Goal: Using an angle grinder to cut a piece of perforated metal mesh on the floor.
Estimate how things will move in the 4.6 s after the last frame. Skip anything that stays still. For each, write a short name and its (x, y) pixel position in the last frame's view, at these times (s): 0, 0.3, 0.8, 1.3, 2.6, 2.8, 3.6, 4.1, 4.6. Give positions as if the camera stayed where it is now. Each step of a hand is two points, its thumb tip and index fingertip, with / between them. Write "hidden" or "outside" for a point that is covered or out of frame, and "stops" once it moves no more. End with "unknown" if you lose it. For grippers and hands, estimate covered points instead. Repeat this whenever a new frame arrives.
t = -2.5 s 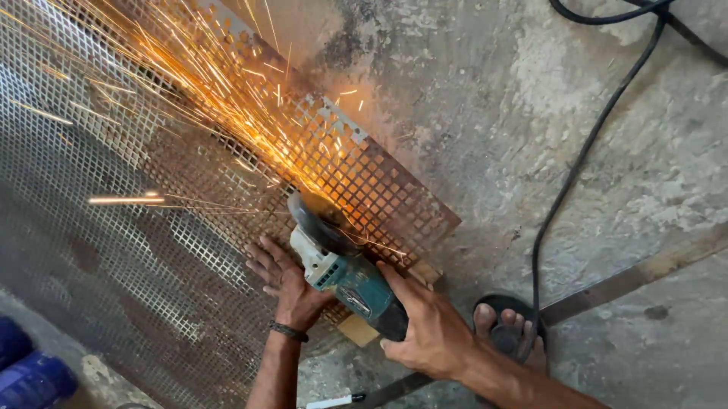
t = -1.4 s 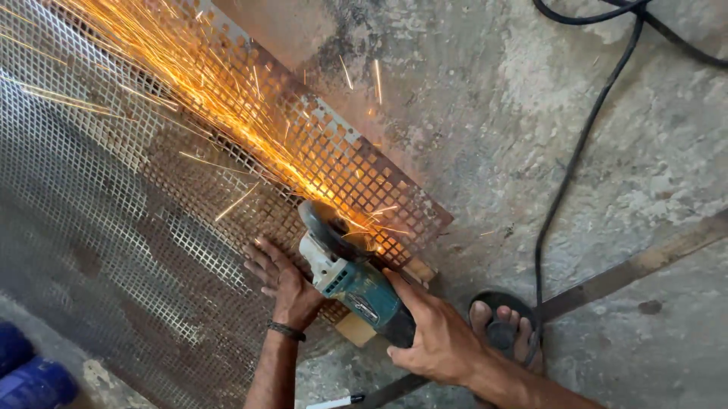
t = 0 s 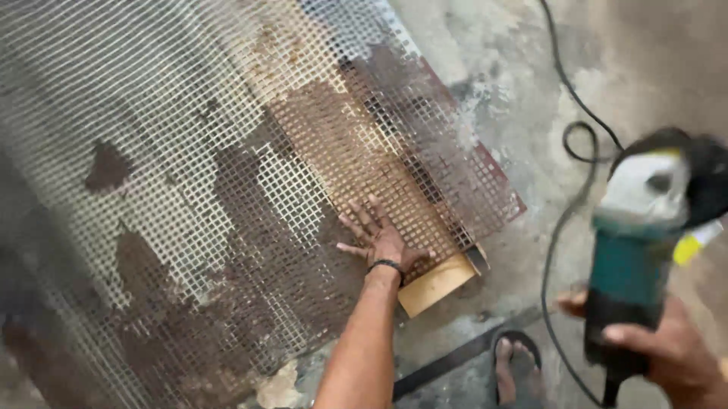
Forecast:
teal angle grinder: (637, 244) (521, 274) (474, 247) (473, 242) (484, 259) (487, 259) (481, 267) (482, 270) (482, 274)
left hand: (430, 249)/(371, 195) (439, 268)/(388, 202) (426, 268)/(384, 192) (424, 270)/(390, 190) (421, 258)/(393, 188) (421, 259)/(390, 187) (419, 261)/(390, 186) (412, 252)/(386, 185) (413, 257)/(388, 183)
right hand: (614, 332)/(589, 291) (516, 350)/(525, 299) (482, 315)/(505, 257) (479, 311)/(500, 257) (493, 327)/(509, 276) (494, 327)/(509, 276) (490, 336)/(506, 283) stops

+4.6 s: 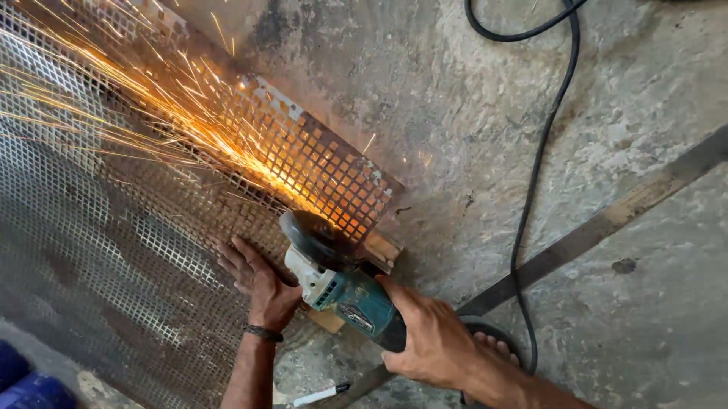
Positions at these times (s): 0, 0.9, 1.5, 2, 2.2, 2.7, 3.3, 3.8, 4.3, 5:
teal angle grinder: (342, 287) (352, 291) (360, 295) (365, 297) (367, 297) (367, 298) (363, 293) (394, 243) (312, 294) (302, 271)
left hand: (317, 278)/(236, 240) (315, 282)/(236, 237) (317, 281)/(237, 237) (319, 282)/(241, 237) (320, 282)/(242, 236) (322, 281)/(243, 237) (320, 287)/(231, 246) (338, 372)/(294, 322) outside/(300, 379) outside/(306, 391)
right hand: (389, 349)/(376, 280) (397, 355)/(382, 286) (406, 358)/(392, 287) (411, 360)/(394, 292) (412, 361)/(397, 292) (410, 355)/(397, 300) (408, 359)/(393, 299) (435, 332)/(419, 288) (406, 320)/(393, 278) (415, 305)/(395, 262)

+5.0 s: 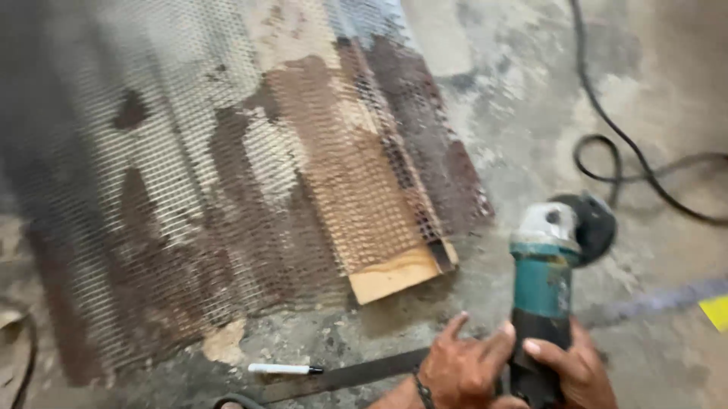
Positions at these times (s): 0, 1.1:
teal angle grinder: (546, 278) (669, 293)
left hand: (520, 393)/(510, 330) (265, 382)/(275, 348)
right hand: (538, 349)/(528, 322) (633, 319)/(695, 306)

